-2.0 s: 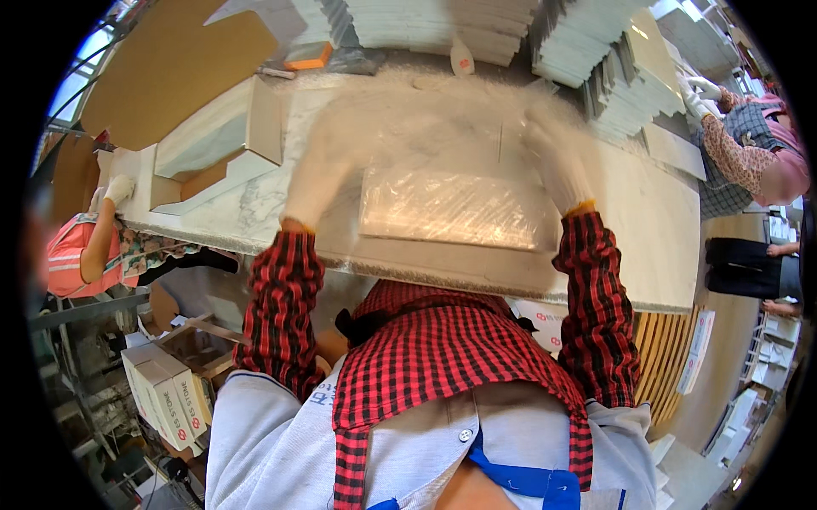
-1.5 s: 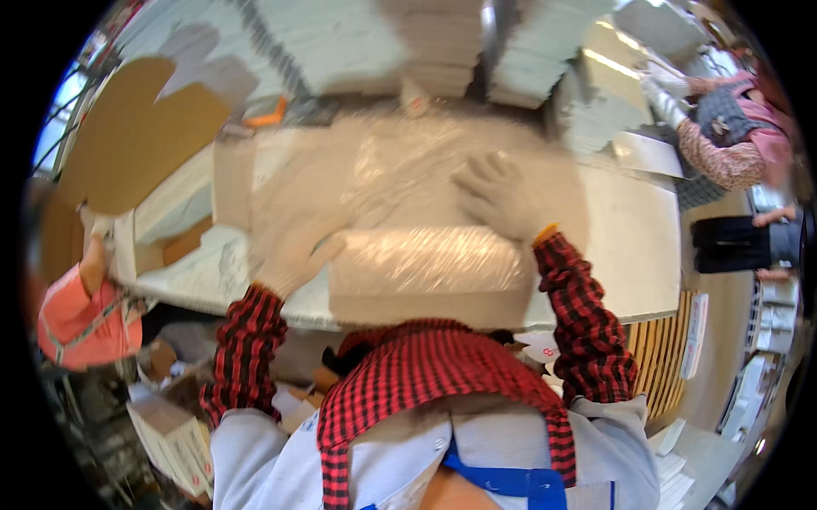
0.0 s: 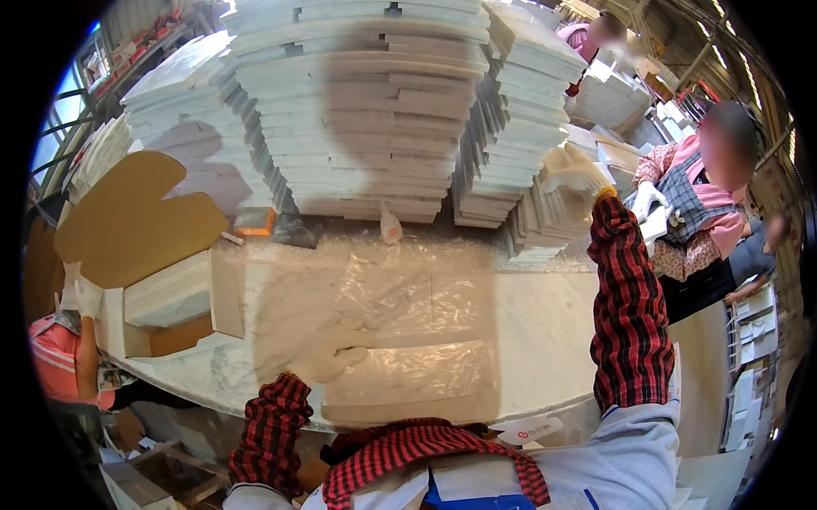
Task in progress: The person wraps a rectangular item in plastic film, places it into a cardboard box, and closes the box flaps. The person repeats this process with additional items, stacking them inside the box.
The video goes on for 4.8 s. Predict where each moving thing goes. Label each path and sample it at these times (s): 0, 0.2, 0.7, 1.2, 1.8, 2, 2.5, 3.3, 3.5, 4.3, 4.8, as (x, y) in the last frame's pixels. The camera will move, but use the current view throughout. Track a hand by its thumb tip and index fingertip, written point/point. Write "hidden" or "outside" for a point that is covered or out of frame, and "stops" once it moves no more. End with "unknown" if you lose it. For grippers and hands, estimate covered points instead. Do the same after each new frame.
stack of marble tiles in clear plastic film: (411, 374) (411, 374) (411, 374) (411, 374) (411, 374) (411, 374) (411, 374) (411, 374) (411, 374) (394, 410) (394, 376)
white rectangular marble tile: (572, 172) (569, 179) (620, 300) (459, 402) (371, 427) (379, 426) (401, 422) (393, 375) stops
left hand: (363, 355)/(374, 343) (357, 358)/(368, 346) (363, 366)/(372, 351) (339, 359)/(353, 358) (344, 383)/(356, 374) (351, 415)/(354, 383) (334, 443)/(359, 392) (321, 346)/(313, 320) (363, 318)/(358, 306) (321, 424)/(306, 415) (300, 449)/(303, 441)
right hand: (546, 187)/(563, 147) (549, 178)/(563, 146) (619, 343)/(619, 310) (506, 476)/(495, 404) (442, 458)/(399, 431) (459, 466)/(426, 433) (471, 443)/(441, 402) (488, 329)/(497, 313) (450, 350)/(460, 343) (492, 429)/(487, 394) (434, 429)/(418, 424)

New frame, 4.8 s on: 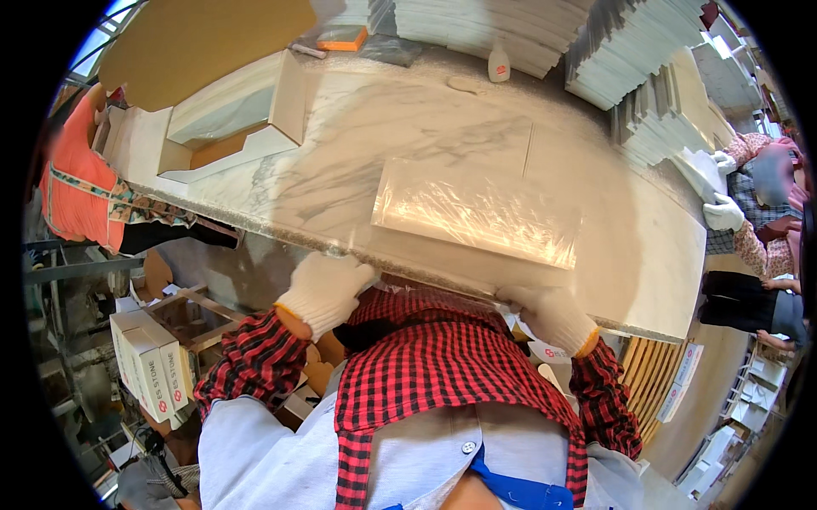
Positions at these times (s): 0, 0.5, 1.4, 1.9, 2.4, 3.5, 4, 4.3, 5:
white rectangular marble tile: hidden hidden (721, 85) (717, 89) (690, 67) (671, 314) (619, 211) (616, 200) (550, 223)
white rectangular marble tile: hidden hidden hidden hidden hidden (680, 306) (625, 212) (627, 206) (627, 206)
left hand: (351, 294)/(358, 284) (406, 186)/(406, 162) (460, 268)/(471, 261) (453, 275)/(464, 268) (442, 280)/(455, 271) (454, 272)/(467, 267) (460, 279)/(471, 273) (453, 284)/(463, 277) (443, 292)/(455, 283)
right hand: (524, 306)/(508, 292) (542, 315)/(528, 300) (738, 73)/(746, 77) (702, 64)/(705, 63) (672, 46)/(678, 45) (676, 325)/(698, 298) (620, 253)/(654, 205) (622, 247)/(651, 192) (608, 288)/(565, 249)

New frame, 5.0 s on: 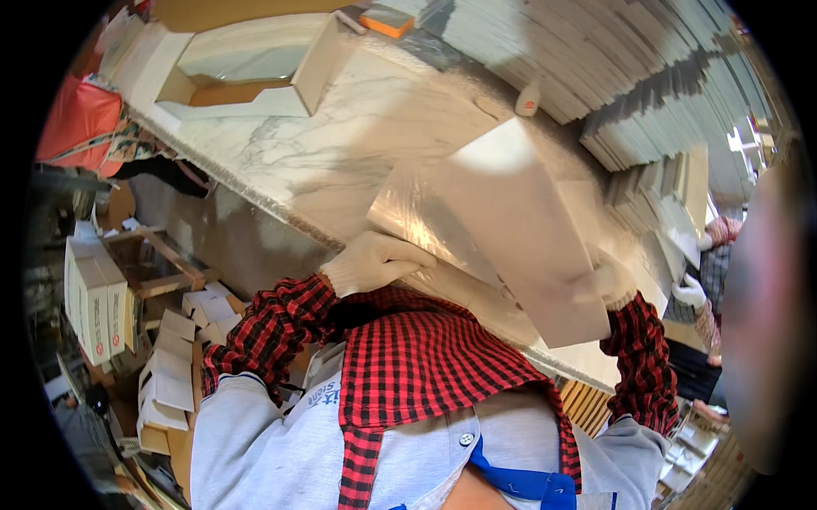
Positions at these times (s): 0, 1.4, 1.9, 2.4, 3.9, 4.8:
stack of marble tiles in clear plastic film: (434, 229) (434, 229) (434, 229) (434, 229) (423, 272) (445, 278)
white rectangular marble tile: (523, 229) (462, 211) (495, 218) (495, 218) (434, 270) hidden
left hand: (415, 267)/(427, 261) (402, 237)/(414, 233) (401, 228)/(376, 183) (423, 186)/(431, 207) (343, 217)/(356, 223) (373, 258)/(382, 200)
right hand: (572, 297)/(539, 255) (516, 269)/(528, 211) (570, 300)/(585, 297) (577, 299)/(565, 302) (541, 217)/(534, 225) (568, 289)/(566, 271)

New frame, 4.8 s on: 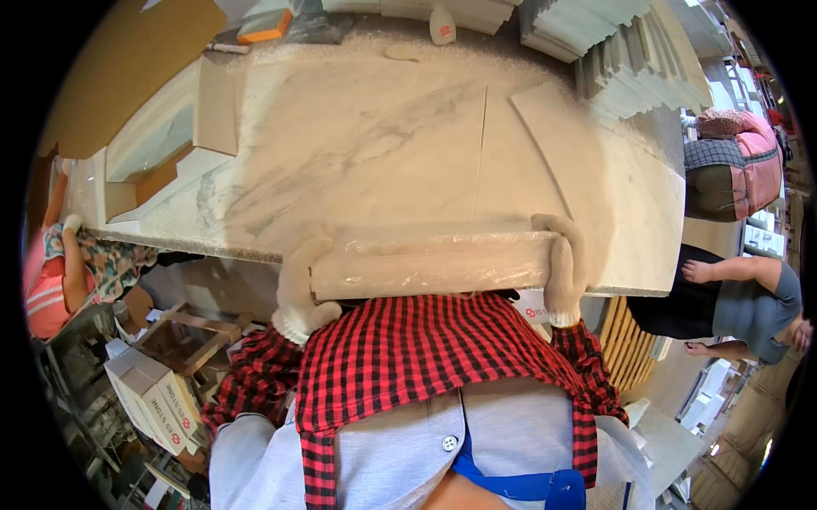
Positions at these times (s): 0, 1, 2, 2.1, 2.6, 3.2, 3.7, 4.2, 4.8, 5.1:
stack of marble tiles in clear plastic film: (431, 264) (428, 257) (385, 237) (384, 236) (384, 233) (388, 232) (386, 223) (402, 224) (404, 256) (420, 257)
left hand: (338, 304)/(318, 242) (351, 258)/(347, 237) (384, 339)/(349, 319) (386, 324)/(355, 310) (323, 286)/(308, 286) (382, 292)/(376, 278) (383, 279)/(375, 264) (408, 278)/(396, 268) (399, 316)/(391, 311) (379, 313)/(362, 294)
right hand: (554, 239)/(547, 217) (485, 297)/(486, 213) (442, 279)/(452, 205) (441, 277)/(451, 204) (441, 274)/(450, 199) (448, 275)/(456, 199) (461, 236)/(457, 186) (473, 251)/(474, 197) (480, 314)/(477, 231) (482, 303)/(485, 233)

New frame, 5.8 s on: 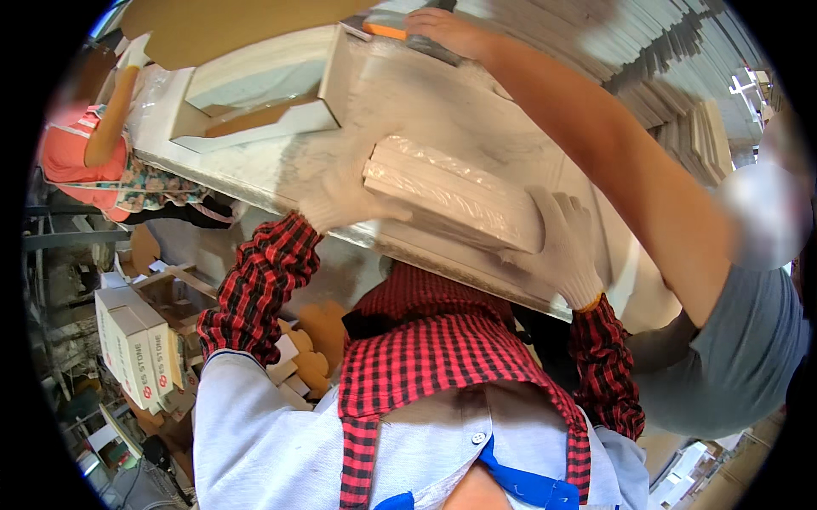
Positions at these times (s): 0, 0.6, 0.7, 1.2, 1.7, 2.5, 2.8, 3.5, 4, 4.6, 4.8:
stack of marble tiles in clear plastic film: (451, 195) (425, 185) (425, 182) (404, 174) (411, 176) (429, 193) (450, 209) (327, 213) (219, 87) (195, 116) (196, 120)
left hand: (407, 217)/(395, 131) (385, 205)/(370, 179) (383, 199)/(371, 183) (339, 141)/(333, 129) (355, 184)/(335, 160) (402, 199)/(420, 166) (393, 193)/(423, 159) (272, 207)/(293, 181) (186, 132)/(197, 86) (176, 148)/(186, 106) (179, 155)/(186, 113)
right hand: (512, 257)/(531, 195) (491, 238)/(503, 187) (490, 238)/(504, 184) (470, 226)/(493, 167) (475, 233)/(504, 176) (488, 237)/(510, 181) (518, 256)/(530, 202) (468, 280)/(465, 194) (326, 96)/(313, 43) (300, 124)/(285, 69) (294, 134)/(284, 76)

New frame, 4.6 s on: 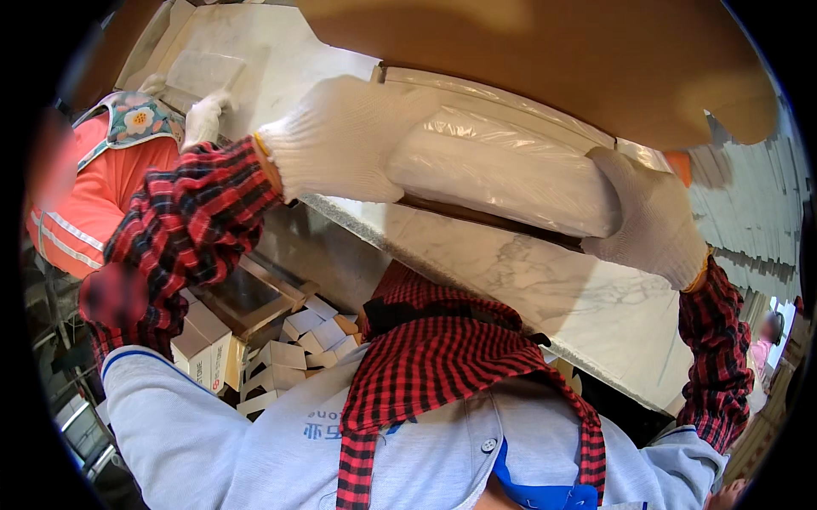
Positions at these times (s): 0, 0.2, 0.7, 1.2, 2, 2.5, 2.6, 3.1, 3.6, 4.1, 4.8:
stack of marble tiles in clear plastic film: (498, 172) (485, 170) (489, 162) (489, 138) (500, 149) stops
cardboard box with hinged lid: (492, 159) (492, 159) (492, 159) (492, 159) (492, 159) (492, 159) (492, 159) (492, 159) (492, 159) (470, 147) (484, 153)
left hand: (392, 171)/(420, 114) (384, 176)/(408, 119) (397, 171)/(420, 111) (391, 165)/(422, 98) (437, 211)/(452, 172) (442, 217)/(455, 179) (432, 208)/(443, 179) (419, 182)/(413, 145) (326, 87)/(269, 25) (306, 37)/(309, 31) (373, 31)/(356, 22)
right hand: (601, 236)/(596, 166) (590, 239)/(585, 165) (585, 223)/(581, 157) (569, 225)/(574, 131) (540, 223)/(536, 199) (525, 229)/(534, 210) (525, 226)/(535, 210) (539, 221)/(559, 214) (657, 179)/(675, 166) (622, 156)/(623, 155) (654, 158)/(648, 150)

